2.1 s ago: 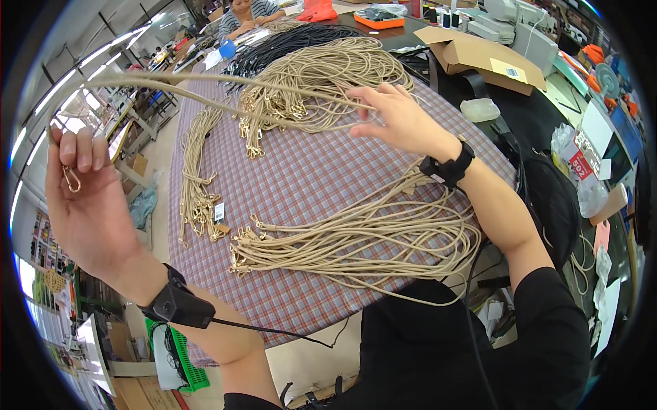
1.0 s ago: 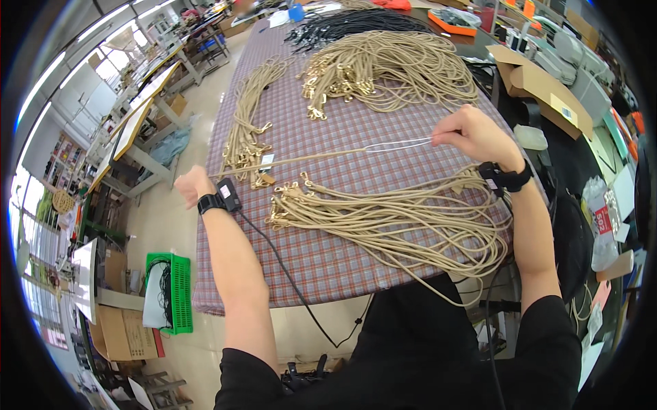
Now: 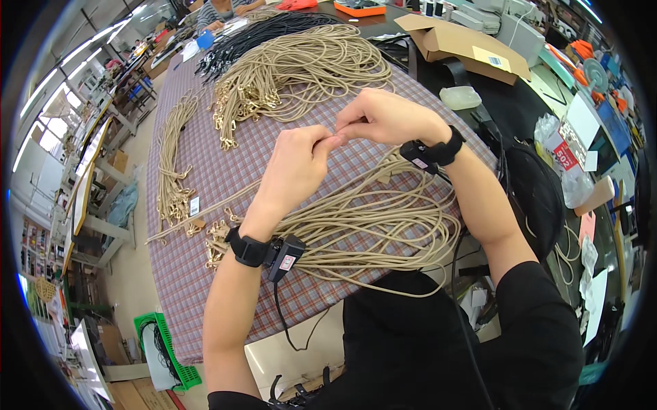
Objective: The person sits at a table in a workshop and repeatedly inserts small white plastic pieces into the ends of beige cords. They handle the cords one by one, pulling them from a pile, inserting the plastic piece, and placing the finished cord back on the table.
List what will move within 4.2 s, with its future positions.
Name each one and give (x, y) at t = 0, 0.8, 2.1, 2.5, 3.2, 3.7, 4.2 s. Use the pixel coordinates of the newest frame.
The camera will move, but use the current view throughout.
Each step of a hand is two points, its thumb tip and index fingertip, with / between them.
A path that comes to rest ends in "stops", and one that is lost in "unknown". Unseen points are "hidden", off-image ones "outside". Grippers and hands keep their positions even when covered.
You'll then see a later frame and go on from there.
beige cord with gold clasps: (231, 198) (220, 208) (216, 205) (217, 205) (219, 202) (227, 197) (217, 189)
white plastic threading loop: (335, 135) (328, 118) (320, 93) (320, 94) (322, 93) (325, 119) (328, 121)
small beige sleeve: hidden (375, 172) (358, 79) (350, 80) (352, 77) (335, 121) (316, 128)
left hand: (332, 139)/(331, 143) (307, 129)/(310, 136) (296, 113)/(305, 122) (299, 114)/(306, 120) (300, 113)/(307, 117) (317, 122)/(319, 123) (311, 130)/(312, 132)
right hand: (345, 139)/(346, 137) (392, 181)/(376, 172) (358, 82)/(351, 77) (351, 84)/(345, 78) (352, 79)/(346, 73) (338, 130)/(330, 118) (343, 117)/(349, 111)

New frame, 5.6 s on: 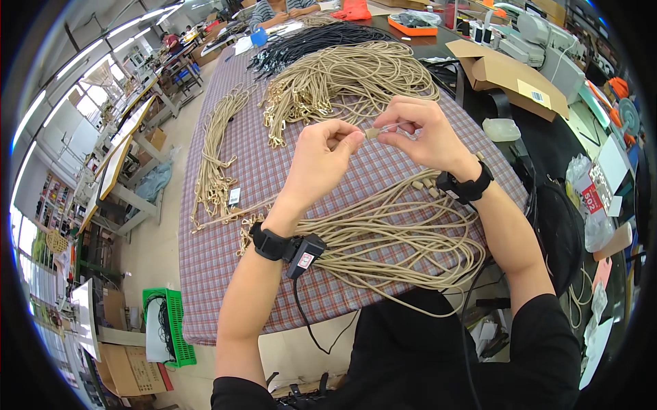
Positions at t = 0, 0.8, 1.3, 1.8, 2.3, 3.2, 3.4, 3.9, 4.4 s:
beige cord with gold clasps: (262, 205) (269, 206) (281, 192) (361, 126) (360, 153) (363, 138) (365, 123) (373, 122) (382, 121)
white plastic threading loop: (388, 128) (366, 141) (387, 120) (405, 103) (426, 127) (404, 150) stops
small beige sleeve: (372, 133) (368, 143) (377, 145) (348, 132) hidden hidden hidden hidden hidden
left hand: (359, 137)/(360, 137) (365, 140)/(364, 145) (380, 150)/(367, 150) (352, 136)/(340, 142) (353, 160)/(340, 165) (354, 151)/(343, 154) (343, 145)/(331, 150) (328, 142)/(319, 148) (331, 137)/(328, 139)
right hand: (385, 139)/(382, 128) (382, 148)/(375, 136) (388, 145)/(390, 140) (413, 102)/(416, 105) (456, 63)/(453, 72) (392, 127)/(389, 127) (423, 81)/(415, 88) (488, 64)/(490, 76) (498, 68)/(499, 71)

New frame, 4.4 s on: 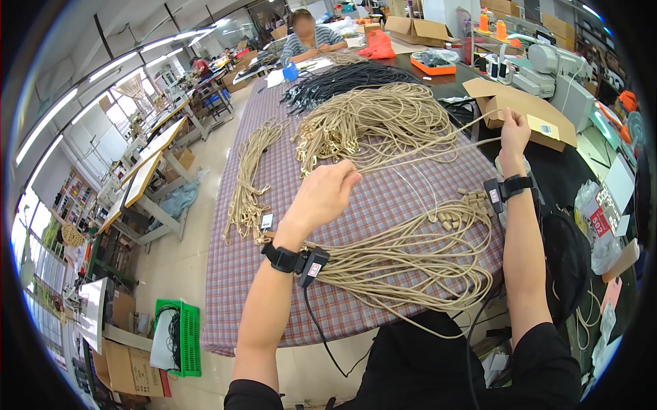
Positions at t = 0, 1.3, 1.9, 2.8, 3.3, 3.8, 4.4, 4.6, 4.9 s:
beige cord with gold clasps: (395, 162) (389, 180) stops
left hand: (350, 177)/(347, 178) (362, 174)/(371, 184) (367, 185)/(369, 185) stops
right hand: (499, 105)/(501, 108) (384, 190)/(382, 178) (384, 191)/(382, 181) (378, 191)/(375, 185) (381, 190)/(378, 186) (379, 194)/(376, 192) (380, 191)/(377, 190) stops

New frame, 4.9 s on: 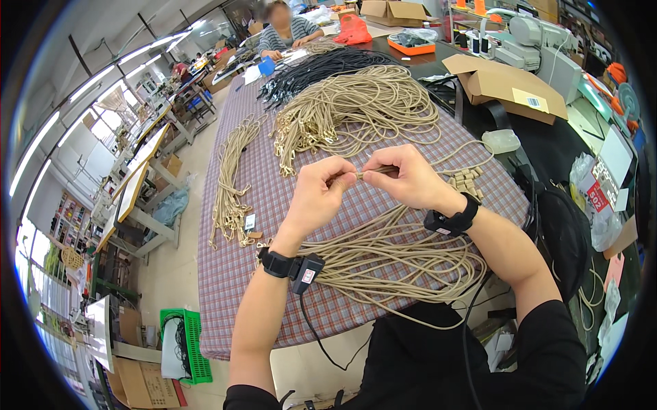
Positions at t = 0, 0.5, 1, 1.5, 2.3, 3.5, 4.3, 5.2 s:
beige cord with gold clasps: (376, 171) (377, 177) (372, 177) (371, 181) (372, 180) (371, 177) (362, 173) (339, 180)
small beige sleeve: (359, 176) (361, 182) (357, 183) (357, 187) (357, 185) (360, 180) (369, 172) (402, 158)
left hand: (352, 176)/(353, 177) (354, 181)/(355, 183) (351, 178)/(356, 178) (346, 179)/(355, 180) (346, 175)/(356, 181) (352, 173)/(357, 181) (346, 168)/(348, 175) (271, 208)/(272, 201)
right hand: (366, 178)/(366, 177) (367, 186)/(367, 185) (363, 185)/(363, 187) (363, 191)/(363, 191) (364, 189)/(364, 191) (366, 183)/(368, 185) (369, 175)/(369, 179) (411, 164)/(410, 159)

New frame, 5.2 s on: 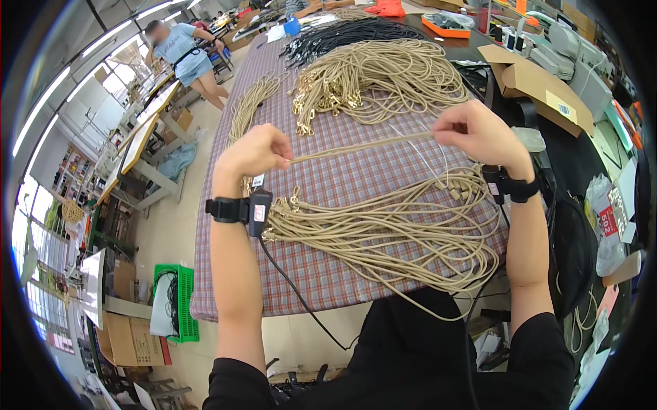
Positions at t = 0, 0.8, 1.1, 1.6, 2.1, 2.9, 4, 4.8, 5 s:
beige cord with gold clasps: (361, 147) (380, 201) hidden hidden hidden hidden hidden hidden hidden
white plastic threading loop: (429, 160) (429, 160) (422, 146) (446, 122) (464, 103) (615, 122) (500, 357) (494, 308) (487, 278)
left hand: (284, 166)/(286, 159) (300, 172)/(298, 154) (342, 178)/(345, 161) (408, 164)/(408, 155) (312, 118)/(299, 106) (292, 114)/(285, 116) (407, 142)/(408, 134) (507, 182)/(510, 172) (466, 155)/(469, 144)
right hand: (441, 142)/(440, 137) (449, 156)/(450, 146) (440, 173)/(442, 162) (455, 122)/(446, 87) (455, 104)/(453, 104) (560, 104)/(552, 112) (472, 366)/(468, 364) (439, 355)/(434, 346) (433, 333)/(427, 328)

